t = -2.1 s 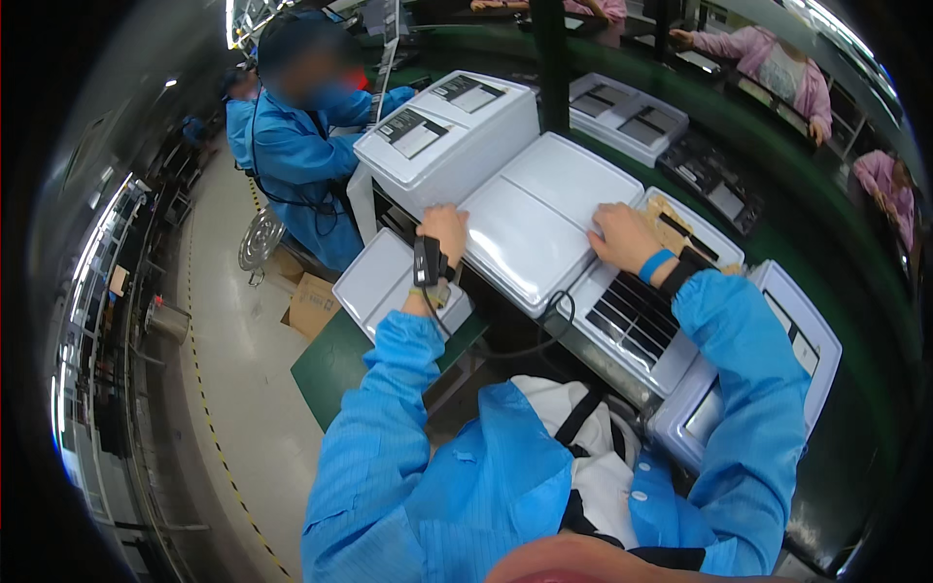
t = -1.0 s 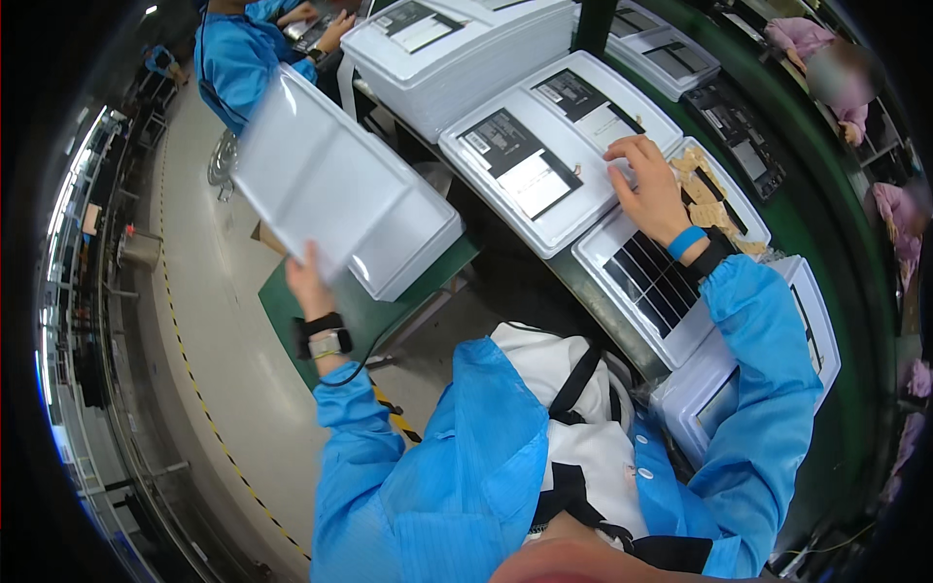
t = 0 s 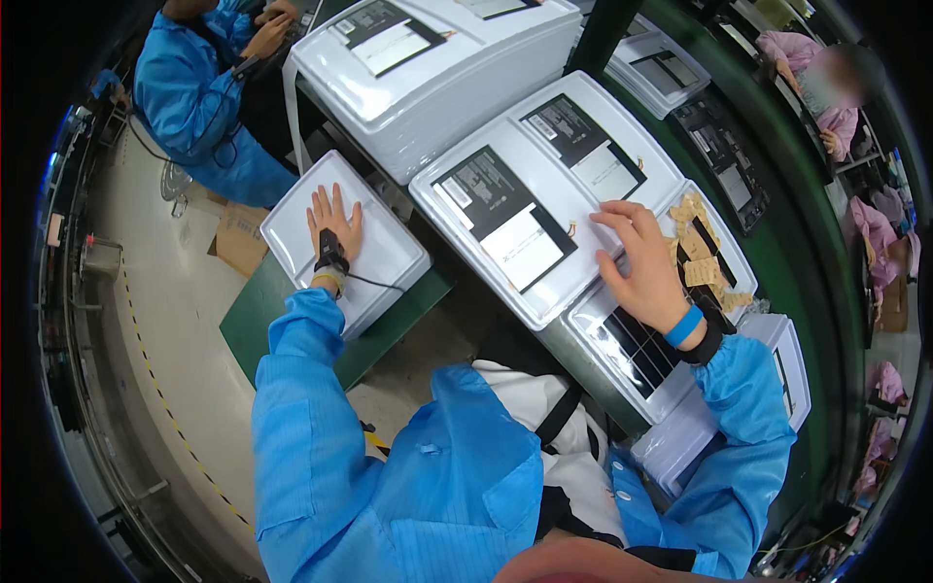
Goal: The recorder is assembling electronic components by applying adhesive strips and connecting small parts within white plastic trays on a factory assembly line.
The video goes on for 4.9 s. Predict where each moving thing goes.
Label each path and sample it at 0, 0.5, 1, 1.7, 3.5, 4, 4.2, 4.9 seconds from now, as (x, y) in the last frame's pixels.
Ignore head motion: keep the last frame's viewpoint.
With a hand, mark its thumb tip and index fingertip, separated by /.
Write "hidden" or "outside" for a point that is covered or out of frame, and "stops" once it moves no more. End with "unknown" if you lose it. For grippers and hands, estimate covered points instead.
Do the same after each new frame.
empty white plastic tray: (343, 240) (352, 221) stops
flat black and silver battery: (583, 149) (583, 149) (589, 154) (707, 216) (690, 173) (683, 179) (688, 188) (700, 234)
clear sheet of black adhesive strips: (639, 347) (639, 347) (639, 347) (639, 347) hidden (748, 461) (740, 459) hidden
left hand: (357, 207)/(334, 185) (320, 189)/(313, 180) (583, 183)/(610, 137) (726, 195)/(717, 141) (690, 154)/(686, 167) (700, 166)/(692, 175) (701, 180)/(700, 182) (710, 231)/(701, 211)
right hand: (608, 255)/(602, 221) (589, 263)/(589, 233) (601, 289)/(604, 272) (739, 229)/(731, 220) (883, 464)/(886, 456) (775, 438)/(785, 437) (782, 434)/(801, 433) (762, 235)/(764, 222)

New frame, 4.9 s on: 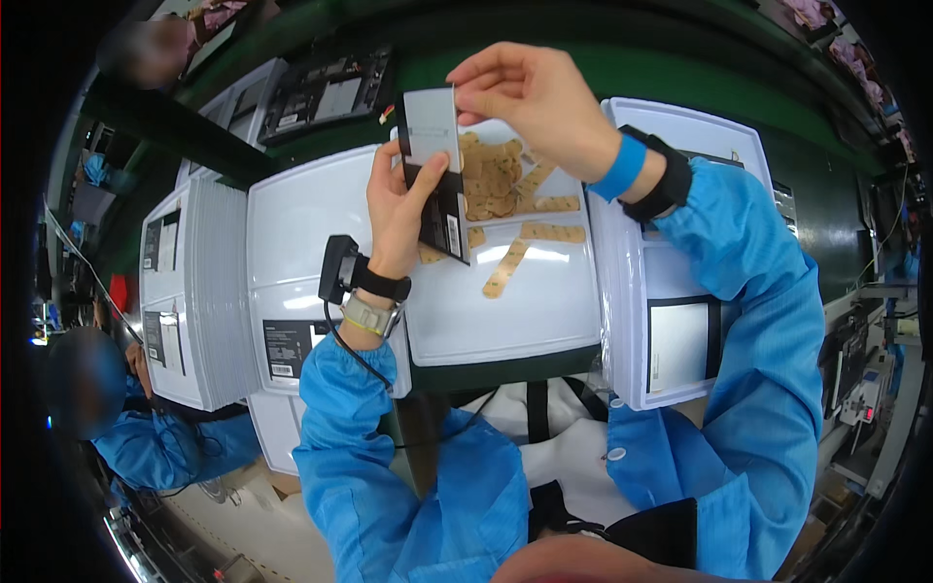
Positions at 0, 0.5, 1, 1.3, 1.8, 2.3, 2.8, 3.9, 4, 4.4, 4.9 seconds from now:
flat black and silver battery: (433, 172) (426, 164) (427, 165) (384, 172) (386, 176) (379, 164) (366, 165) (307, 168) (313, 172) (321, 203) (307, 215)
tan backing paper strip: hidden hidden hidden (444, 115) (430, 155) hidden hidden hidden hidden hidden hidden
tan backing paper strip: hidden hidden hidden (430, 238) (437, 233) (438, 209) (458, 194) hidden hidden hidden hidden
left hand: (436, 158)/(422, 146) (414, 147)/(397, 134) (454, 169)/(401, 128) (396, 162)/(391, 121) (365, 154)/(394, 125) (378, 151)/(370, 138) (333, 147)/(382, 125) (269, 150)/(317, 132) (264, 152)/(321, 131) (283, 161)/(291, 183) (414, 190)/(407, 169)
right hand: (459, 100)/(453, 84) (442, 146)/(444, 130) (443, 151)/(443, 137) (453, 123)/(457, 109) (442, 159)/(442, 151) (446, 206)/(441, 194) (467, 174)/(445, 163) (493, 260)/(502, 252) (492, 261)/(499, 253) (488, 263)/(496, 253) (513, 310)/(522, 290)

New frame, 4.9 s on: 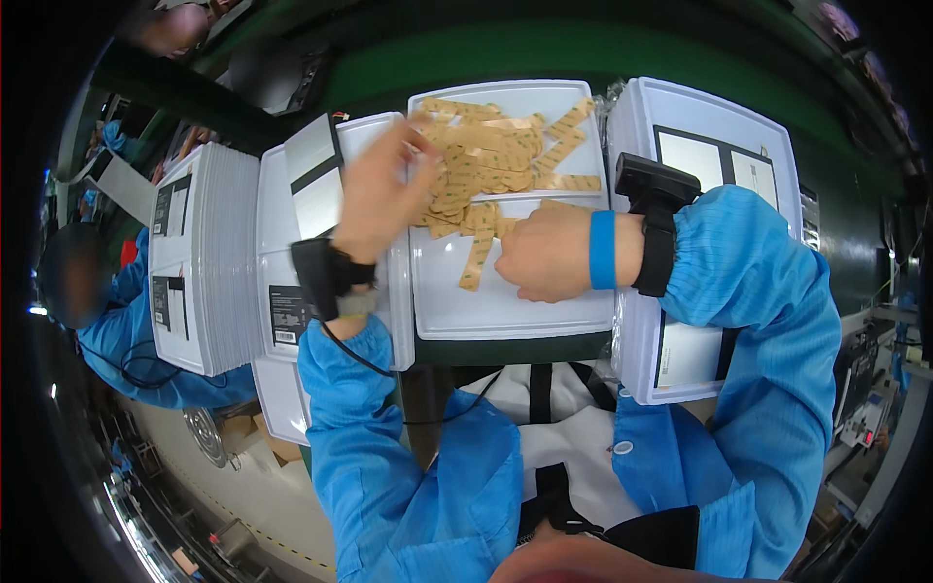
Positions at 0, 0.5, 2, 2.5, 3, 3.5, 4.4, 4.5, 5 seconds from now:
clear sheet of black adhesive strips: hidden hidden (814, 266) (814, 266) (814, 266) (844, 289) (706, 281) (693, 291) (704, 287)
black adhesive strip: hidden hidden hidden hidden hidden hidden (779, 198) (756, 204) (755, 197)
left hand: (430, 158)/(423, 136) (401, 134)/(408, 125) unknown
right hand: (525, 288)/(536, 269) (520, 288)/(528, 269) (484, 269)/(475, 255) (486, 257)/(470, 249) (843, 177)/(840, 168) (854, 276)/(858, 262) (786, 222)/(788, 179) (770, 213)/(774, 170) (769, 198)/(774, 164)

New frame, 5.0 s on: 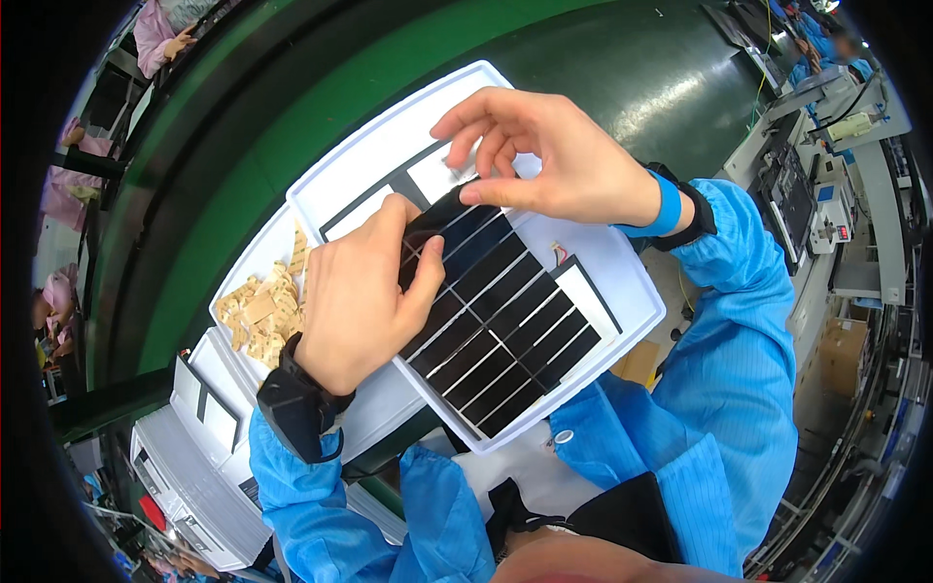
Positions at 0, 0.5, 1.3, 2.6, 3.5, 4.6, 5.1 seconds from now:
clear sheet of black adhesive strips: (484, 313) (482, 313) (490, 310) (468, 319) (497, 387) (476, 464) (475, 458)
black adhesive strip: (442, 213) (482, 111) (440, 149) (459, 158) stops
black adhesive strip: hidden hidden hidden hidden (489, 409) (540, 290) (534, 288)
left hand: (435, 244)/(409, 237) (436, 237)/(416, 204) (428, 237)/(422, 173) (399, 308)/(360, 260) (474, 378)/(443, 380) (501, 366)/(513, 312) (499, 366)/(504, 312)
right hand: (470, 187)/(449, 146) (515, 92)/(497, 59) (463, 133)/(449, 105) (513, 264)/(494, 208) (589, 393)/(584, 353) (558, 269)/(542, 226) (559, 262)/(547, 221)

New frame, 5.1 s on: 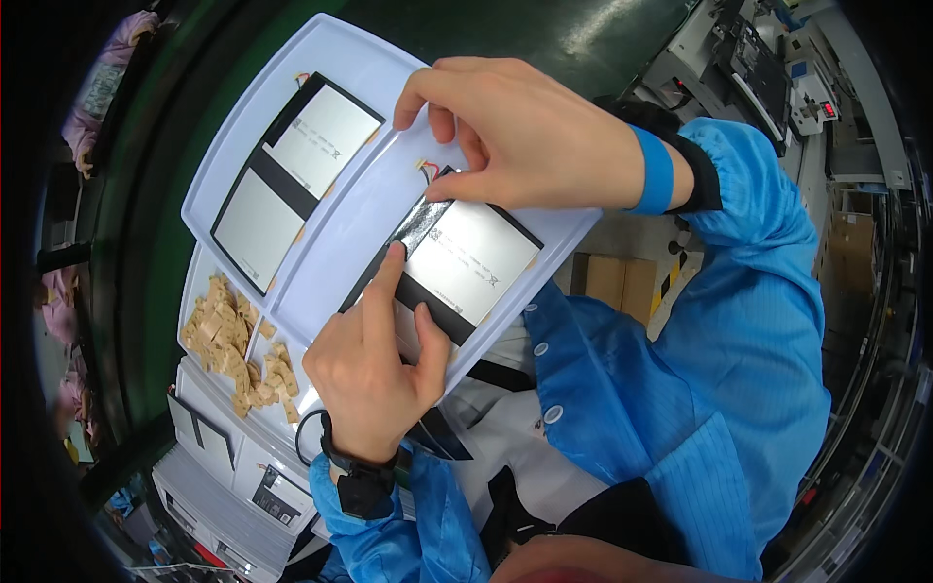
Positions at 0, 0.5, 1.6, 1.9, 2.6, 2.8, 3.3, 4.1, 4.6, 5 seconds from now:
clear sheet of black adhesive strips: (434, 426) (408, 450) (378, 387) (353, 381) (244, 420) (238, 448) (265, 437) (298, 368) (294, 402) (415, 301)
white tray holding two batteries: (379, 204) (373, 214) (504, 2) (545, 6) (353, 40) stops
black adhesive strip: hidden hidden hidden hidden (204, 342) (177, 373) (192, 415) (173, 228) (214, 168) (215, 180)
left hand: (415, 316)/(397, 253) (343, 339)/(338, 339) (312, 317)/(308, 290) (276, 336)/(249, 299) (187, 443)/(187, 442) (202, 454)/(184, 447) (229, 414)/(212, 407) (236, 353)/(237, 341) (192, 353)/(219, 364) (345, 187)/(336, 210)
right hand: (446, 178)/(412, 135) (521, 192)/(480, 171) outside outside (213, 389)/(154, 325) (186, 386)/(140, 353) (203, 413)/(152, 389) (175, 202)/(145, 189) (218, 144)/(206, 131) (220, 154)/(208, 140)

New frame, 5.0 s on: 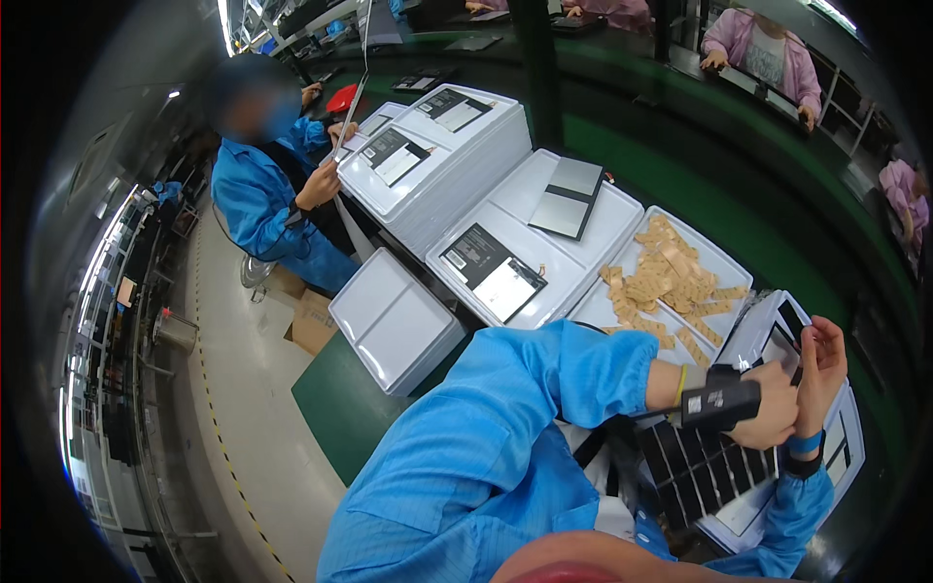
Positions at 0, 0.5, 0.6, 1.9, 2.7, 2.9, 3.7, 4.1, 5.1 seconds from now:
clear sheet of black adhesive strips: (707, 463) (705, 470) (709, 471) (704, 472) (699, 457) (700, 461) (739, 428) (759, 419) (742, 420)
black adhesive strip: (792, 321) (788, 323) (785, 321) (809, 328) (855, 322) (860, 320) (804, 383) stops
left hand: (784, 432)/(768, 418) (770, 426)/(753, 416) (769, 423)/(753, 414) (773, 423)/(754, 419) (762, 433)/(752, 422) (747, 442)/(741, 434) (772, 386)/(789, 370) (772, 389)/(797, 365) (778, 389)/(799, 367)
right hand: (808, 333)/(814, 320) (803, 332)/(808, 319) (801, 333)/(807, 320) (824, 336)/(828, 323) (876, 378)/(885, 362) (874, 356)/(882, 337) (819, 388)/(822, 379) (817, 390)/(825, 380) (807, 407)/(816, 386)

